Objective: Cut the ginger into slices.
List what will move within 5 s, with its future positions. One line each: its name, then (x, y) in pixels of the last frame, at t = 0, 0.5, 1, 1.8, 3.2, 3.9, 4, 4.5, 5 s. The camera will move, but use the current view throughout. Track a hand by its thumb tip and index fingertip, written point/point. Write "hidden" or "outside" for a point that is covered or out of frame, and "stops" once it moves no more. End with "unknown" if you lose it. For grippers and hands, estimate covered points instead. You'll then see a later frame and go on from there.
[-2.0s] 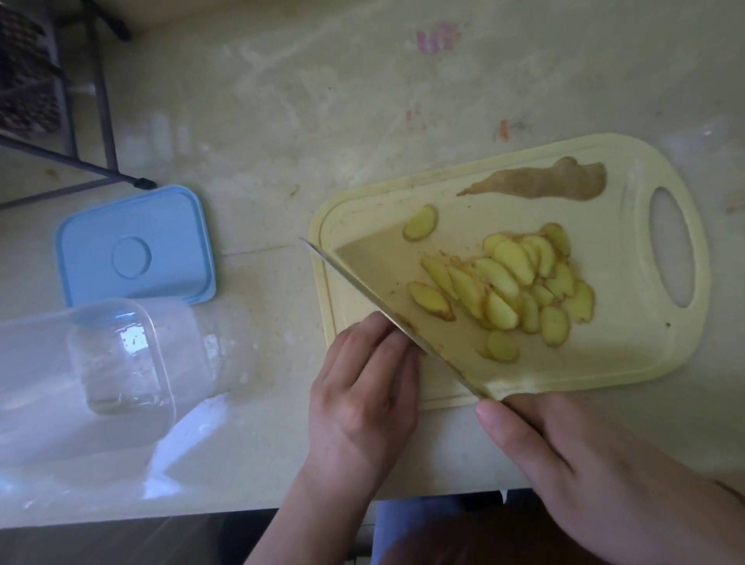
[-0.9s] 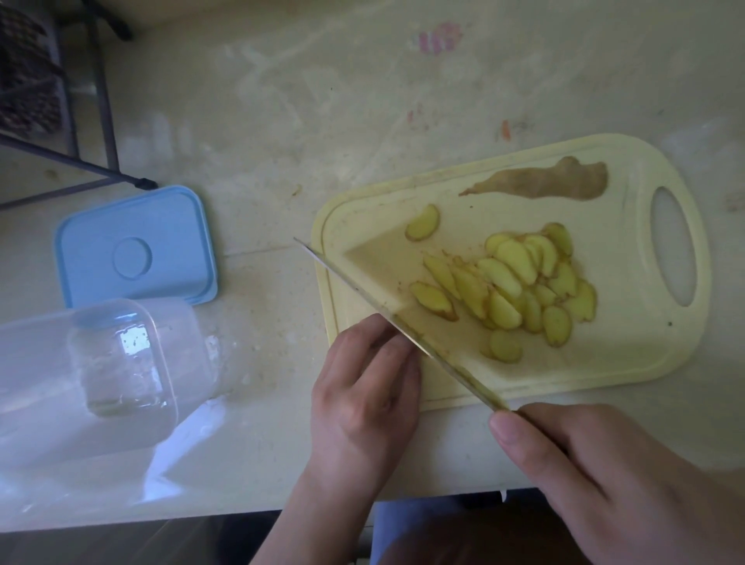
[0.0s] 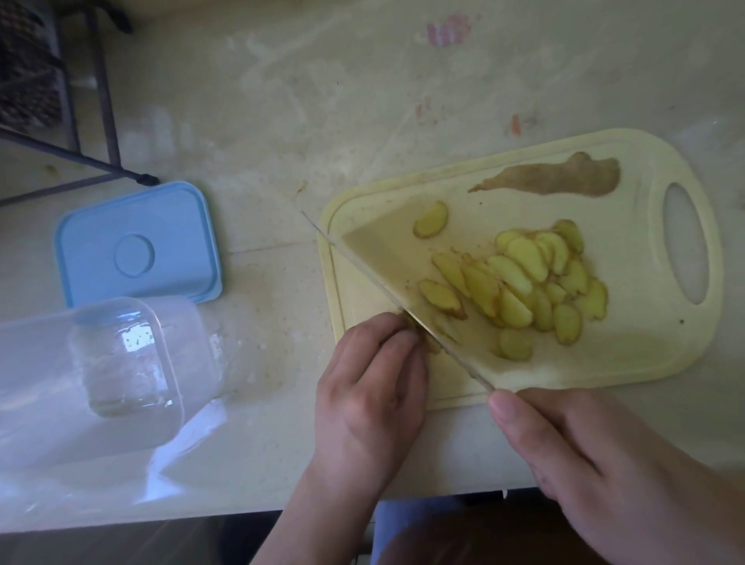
cleaver with wooden handle: (410, 315) (414, 330) (411, 313) (417, 310) (397, 315) (398, 324) stops
small chunk of ginger: (424, 335) (417, 333) (422, 334) (419, 333) (411, 331) (406, 331) stops
right hand: (524, 406)/(515, 446) (515, 398)/(530, 464) (516, 401)/(504, 442) (512, 384)/(516, 426) (502, 404)/(502, 441) (526, 427)/(494, 431) (544, 431)/(486, 434) (547, 437)/(483, 413) (522, 424)/(482, 420)

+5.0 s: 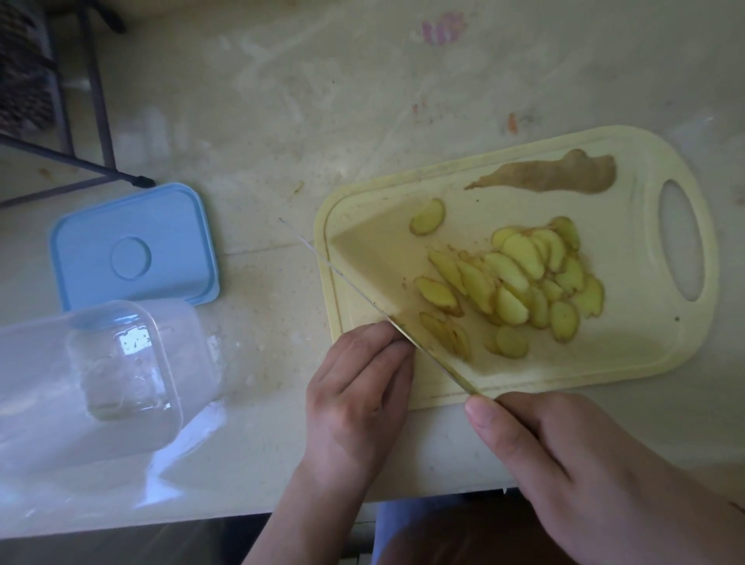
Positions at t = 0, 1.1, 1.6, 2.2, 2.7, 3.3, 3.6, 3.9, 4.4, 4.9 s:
cleaver with wooden handle: (396, 325) (438, 262) (474, 377) (458, 407) (652, 378) (662, 146) (657, 148) (654, 149) (683, 139) (674, 133)
pile of ginger slices: (517, 281) (517, 281) (517, 281) (517, 281) (517, 281) (466, 275) (406, 258) (377, 232) (392, 269) (392, 269)
left hand: (393, 335)/(399, 339) (404, 304)/(417, 299) (469, 396)/(454, 383) (450, 310)/(425, 315) (324, 244)/(303, 219) (587, 302)/(585, 280) (509, 275)/(511, 262) (451, 275)/(453, 260) (487, 347)/(492, 344) (402, 226)/(428, 197)
right hand: (521, 424)/(482, 420) (499, 311)/(531, 389) (489, 439)/(523, 388) (475, 456)/(509, 385) outside (692, 251)/(707, 243) (694, 256)/(707, 235) (694, 263)/(708, 251) (709, 266)/(740, 275) (697, 261)/outside

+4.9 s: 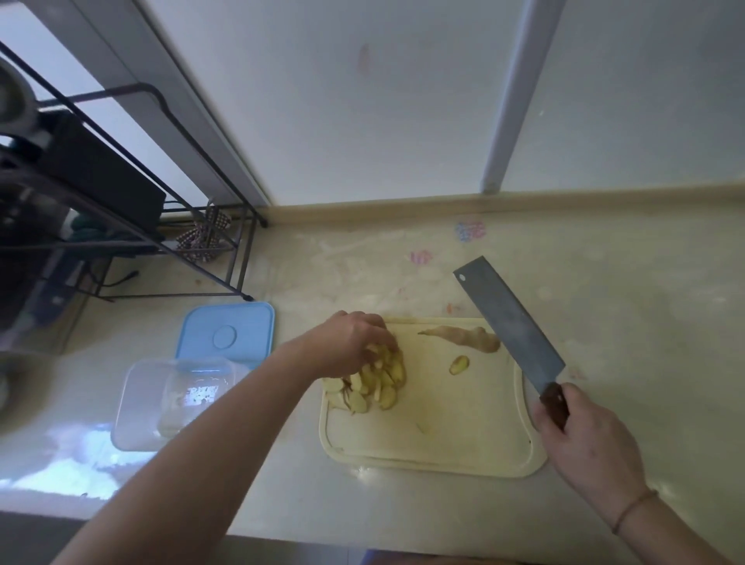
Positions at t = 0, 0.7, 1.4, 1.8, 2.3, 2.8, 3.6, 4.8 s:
cleaver with wooden handle: (517, 332) (517, 335) (523, 339) (527, 347) (538, 358) (539, 357) (539, 360) (549, 407)
left hand: (378, 350)/(396, 338) (382, 353)/(394, 328) (377, 367)/(384, 358) (469, 408)/(464, 389) (476, 426)/(463, 401) (469, 424)/(462, 410) (460, 423)/(456, 392) (482, 420)/(465, 393)
right hand: (535, 405)/(556, 419) (537, 406)/(561, 424) (547, 412)/(567, 428) (541, 425)/(568, 445) (555, 431)/(587, 450) (557, 433)/(593, 453) (560, 434)/(597, 457) (608, 458)/(627, 504)

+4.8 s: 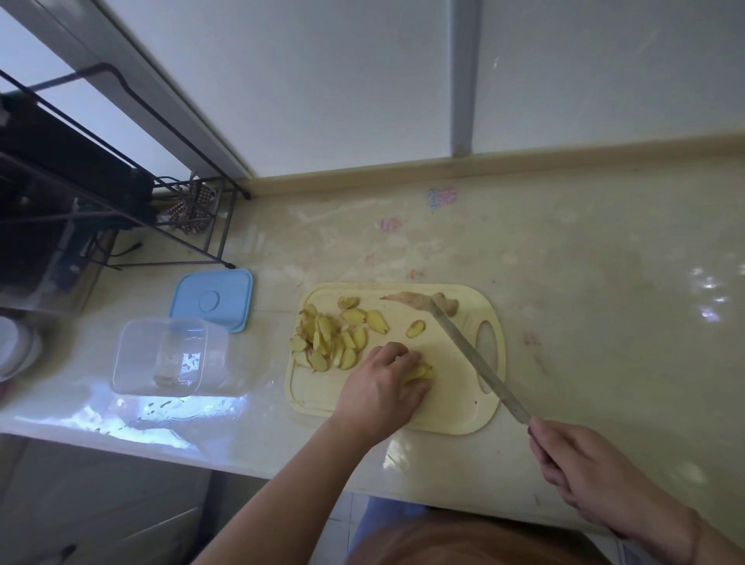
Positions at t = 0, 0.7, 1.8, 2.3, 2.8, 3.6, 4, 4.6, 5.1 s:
cleaver with wooden handle: (484, 368) (481, 369) (484, 357) (484, 349) (475, 359) (429, 412) (455, 400) (454, 399) (438, 405)
small stack of ginger slices: (420, 372) (422, 370) (416, 372) (420, 373) (410, 360) (413, 372) (408, 372) (413, 378) (411, 370)
left hand: (427, 380)/(418, 355) (423, 373)/(415, 366) (422, 370)/(420, 342) (408, 367)/(411, 355) (412, 363)/(401, 359) (398, 376)/(403, 370) (411, 397)/(402, 352) (414, 397)/(416, 360) (408, 395)/(401, 366)
right hand: (529, 416)/(549, 461) (531, 427)/(545, 463) (522, 418)/(543, 451) (525, 407)/(539, 443) (526, 417)/(536, 453) (471, 456)/(425, 510) (456, 450)/(459, 520) (469, 462)/(473, 518) (444, 464)/(450, 526)

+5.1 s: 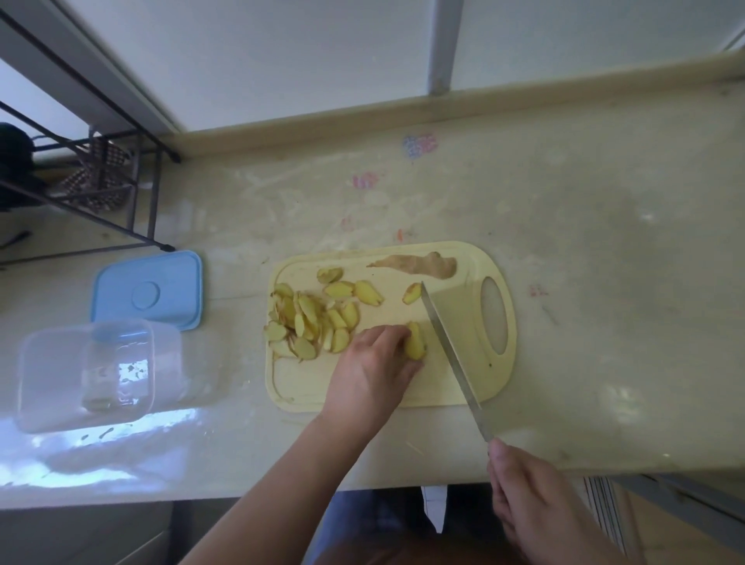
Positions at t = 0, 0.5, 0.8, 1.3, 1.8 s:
cleaver with wooden handle: (461, 375) (473, 365) (478, 358) (488, 351) (486, 341)
left hand: (414, 370)/(403, 339) (429, 351)/(400, 320) (413, 344)/(400, 322) (406, 341)/(395, 325) (433, 347)/(408, 339)
right hand: (483, 440)/(499, 505) (505, 432)/(514, 490) (513, 425)/(521, 479) (523, 415)/(531, 469) (529, 402)/(542, 453)

